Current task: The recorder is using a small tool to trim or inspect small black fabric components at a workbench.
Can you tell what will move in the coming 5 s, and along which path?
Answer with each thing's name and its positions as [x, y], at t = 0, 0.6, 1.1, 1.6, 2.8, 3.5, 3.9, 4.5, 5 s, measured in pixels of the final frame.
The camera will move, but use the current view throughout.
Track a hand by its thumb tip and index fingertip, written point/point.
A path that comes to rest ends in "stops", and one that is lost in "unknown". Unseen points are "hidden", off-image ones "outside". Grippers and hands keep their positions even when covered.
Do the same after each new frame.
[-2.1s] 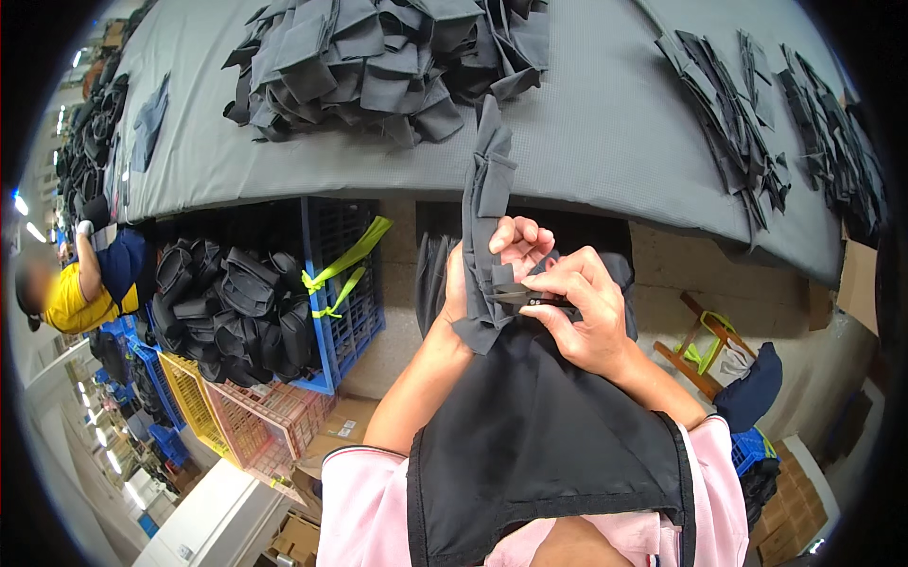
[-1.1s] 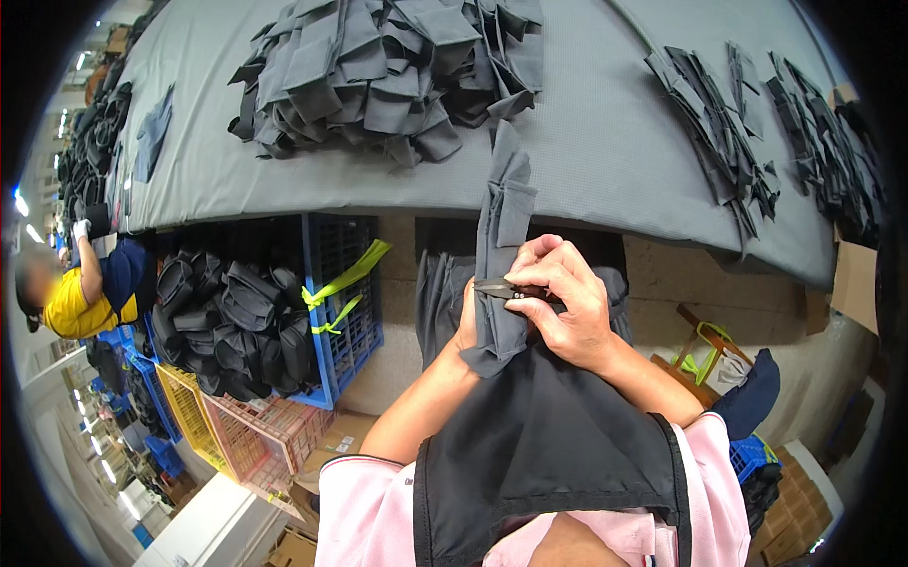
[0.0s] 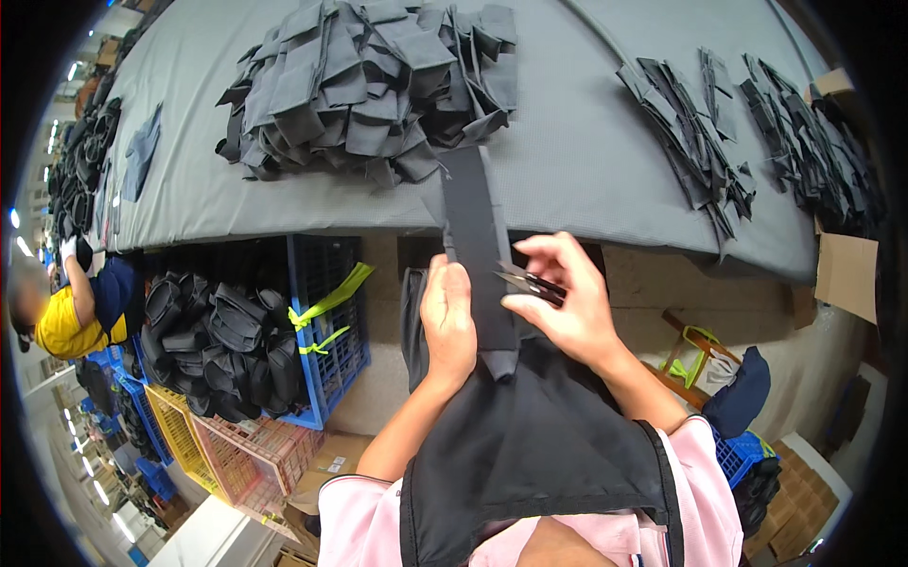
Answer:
dark gray fabric strap: [478, 258] [484, 293] [490, 298] [490, 299] [500, 302] [511, 297] [514, 297] [518, 302] [530, 305]
small thread snips: [532, 283] [555, 277] [561, 275] [559, 273] [563, 277] [553, 224] [565, 221] [577, 221] [593, 208]
left hand: [448, 265]/[471, 266] [458, 261]/[494, 257] [471, 266]/[497, 264] [487, 276]/[500, 269] [495, 279]/[514, 266] [497, 258]/[506, 214] [502, 257]/[508, 213] [503, 261]/[541, 249] [551, 271]/[555, 242]
right hand: [512, 292]/[525, 255] [552, 286]/[558, 254] [551, 282]/[558, 257] [549, 279]/[554, 253] [558, 290]/[561, 265] [556, 232]/[561, 208] [571, 230]/[572, 205] [576, 232]/[579, 206] [565, 231]/[579, 226]

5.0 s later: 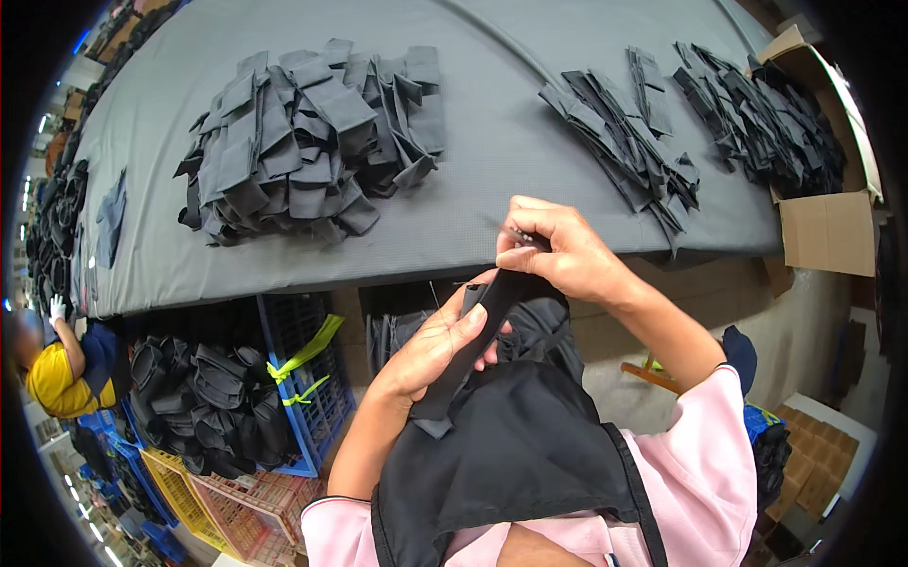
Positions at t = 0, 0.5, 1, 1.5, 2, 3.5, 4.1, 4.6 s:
dark gray fabric strap: [474, 337] [470, 335] [469, 342] [472, 344] [449, 297] [463, 320] stops
small thread snips: [519, 237] [526, 261] [536, 268] [549, 261] [544, 283] [496, 300] [480, 301] [476, 301]
left hand: [485, 304]/[494, 273] [493, 311]/[493, 271] [493, 317]/[498, 283] [497, 321]/[503, 289] [477, 310]/[468, 255] [469, 305]/[466, 288] [475, 309]/[465, 282] [479, 312]/[462, 278]
right hand: [495, 264]/[509, 256] [520, 267]/[516, 268] [529, 276]/[517, 282] [521, 273]/[519, 270] [535, 288]/[544, 261] [504, 305]/[500, 284] [487, 311]/[485, 289] [483, 311]/[479, 291]

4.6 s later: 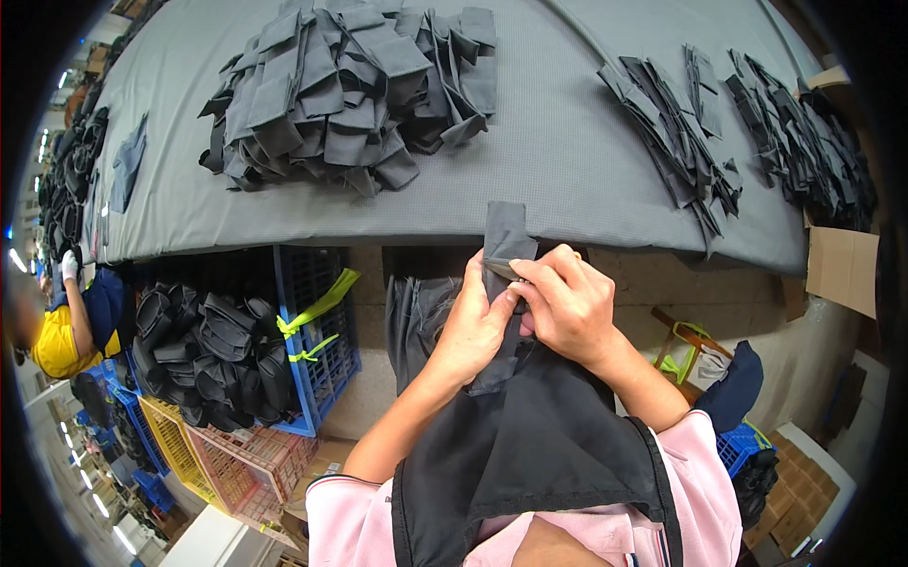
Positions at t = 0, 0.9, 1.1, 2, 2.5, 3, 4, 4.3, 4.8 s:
dark gray fabric strap: [501, 295] [499, 292] [495, 294] [497, 297] [474, 282] [486, 284] stops
small thread snips: [516, 274] [511, 298] [524, 268] [509, 299] [536, 299] [534, 302] [525, 298] [520, 296] [546, 262]
left hand: [516, 285]/[500, 248] [503, 300]/[496, 286] [504, 296]/[503, 284] [503, 303]/[505, 294] [469, 273]/[483, 260] [474, 278]/[492, 265] [482, 286]/[480, 254] [477, 282]/[480, 260] [484, 282]/[485, 261]
right hand: [521, 285]/[522, 263] [516, 297]/[504, 277] [513, 282]/[514, 255] [518, 306]/[514, 285] [534, 309]/[540, 288] [525, 308]/[526, 290] [525, 311]/[536, 293] [521, 310]/[531, 294] [542, 271]/[552, 250]

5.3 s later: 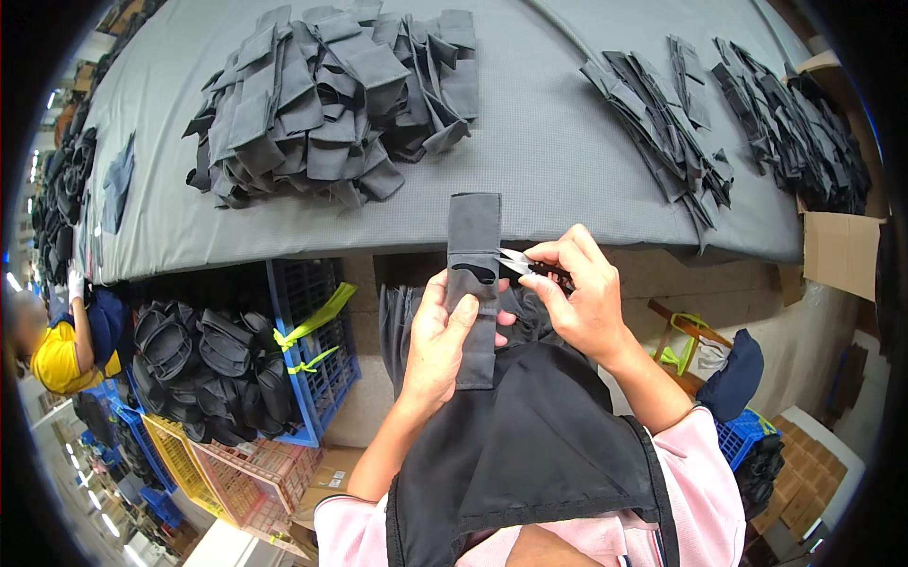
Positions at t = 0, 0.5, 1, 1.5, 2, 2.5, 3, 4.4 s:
dark gray fabric strap: [474, 291] [477, 298] [486, 296] [494, 295] [493, 292] [435, 249] stops
small thread snips: [536, 268] [539, 274] [534, 272] [516, 271] [525, 272] [518, 338] [509, 341] [506, 317]
left hand: [475, 292]/[472, 268] [473, 296]/[482, 278] [486, 301]/[477, 259] [496, 310]/[481, 265] [494, 308]/[480, 263] [414, 233]/[439, 224] [421, 229]/[446, 226] [429, 242]/[449, 228]
right hand: [527, 278]/[537, 257] [535, 279]/[541, 261] [529, 278]/[537, 260] [527, 280]/[516, 262] [522, 272]/[520, 257] [515, 350]/[518, 327] [504, 347]/[511, 332] [492, 342]/[484, 288]

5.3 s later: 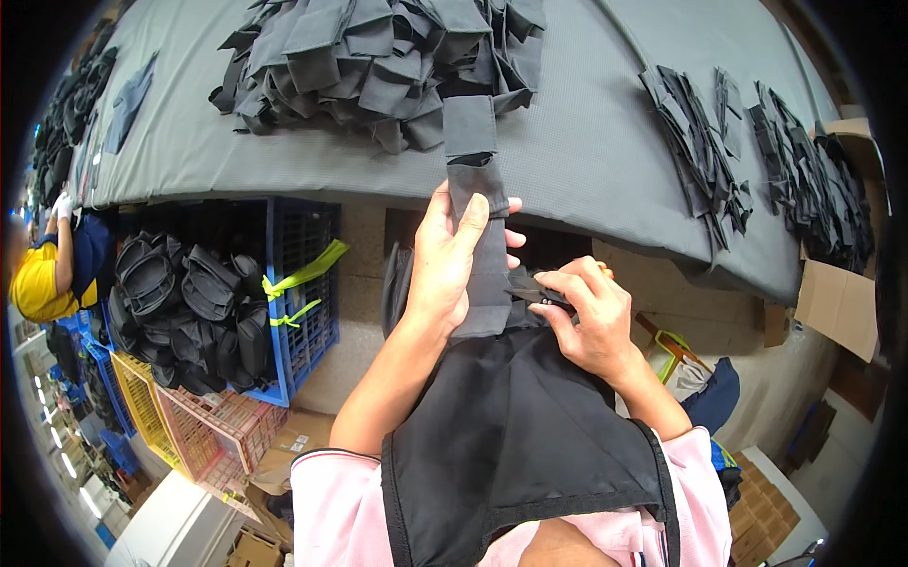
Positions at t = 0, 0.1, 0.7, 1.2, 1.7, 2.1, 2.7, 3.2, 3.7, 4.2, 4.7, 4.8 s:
dark gray fabric strap: [480, 215] [479, 217] [487, 218] [490, 217] [499, 248] [507, 261] [518, 299] [498, 298] [502, 304] [507, 308] stops
small thread snips: [542, 295] [541, 293] [538, 293] [512, 296] [550, 282] [576, 232] [533, 211] [560, 291] [564, 292] [550, 295] [555, 291] [560, 292]
left hand: [482, 191]/[481, 180] [481, 194]/[483, 186] [492, 201]/[494, 192] [488, 201]/[495, 193] [489, 220]/[494, 206] [503, 262]/[499, 223] [542, 327]/[507, 275] [517, 318]/[508, 266] [522, 318]/[510, 270] [521, 347]/[515, 274] [523, 357]/[525, 284] [524, 352]/[524, 282]
right hand: [537, 306]/[546, 281] [535, 304]/[544, 280] [538, 306]/[545, 286] [517, 302]/[523, 286] [532, 296]/[546, 257] [551, 218]/[552, 225] [512, 228]/[512, 231] [550, 302]/[562, 279] [554, 302]/[563, 288] [552, 305]/[557, 282] [549, 304]/[560, 281] [556, 303]/[568, 281]

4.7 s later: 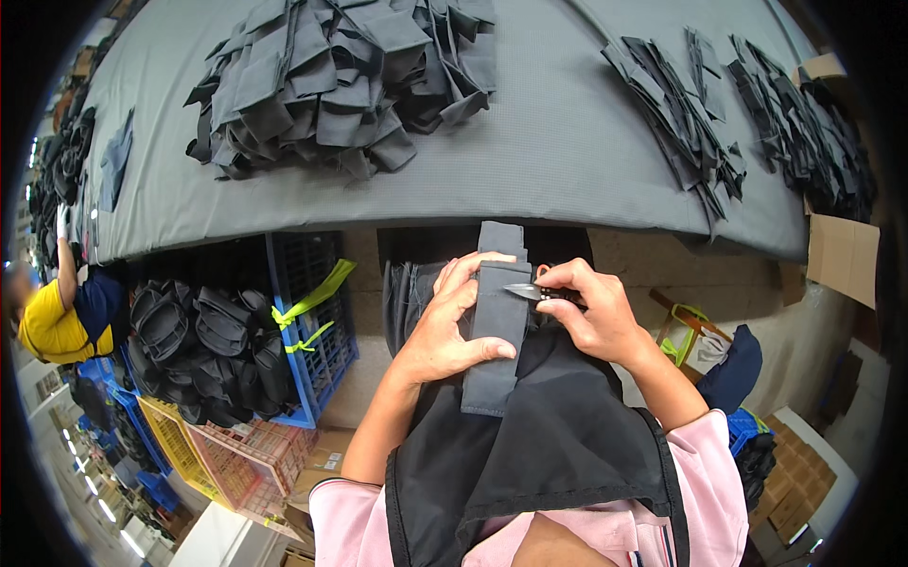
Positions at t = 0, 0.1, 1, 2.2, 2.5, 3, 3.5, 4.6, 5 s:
dark gray fabric strap: [498, 318] [497, 318] [485, 288] [488, 268] [491, 269] [493, 267] [493, 267] [500, 284] [486, 288]
small thread snips: [541, 293] [545, 294] [530, 376] [540, 277] [536, 277] [531, 276] [519, 272] [527, 285] [543, 248]
left hand: [516, 363]/[511, 289] [515, 358]/[510, 287] [463, 221]/[486, 229] [492, 272]/[479, 289] [493, 276]/[480, 293] [499, 277]/[484, 294] [502, 282]/[490, 289] [496, 268]/[500, 279] [478, 258]/[488, 251]
right hand: [537, 307]/[544, 283] [543, 305]/[552, 282] [533, 361]/[514, 339] [534, 292]/[546, 263] [532, 290]/[543, 264] [534, 288]/[543, 269] [525, 287]/[531, 264] [508, 287]/[512, 262] [511, 259]/[518, 249]

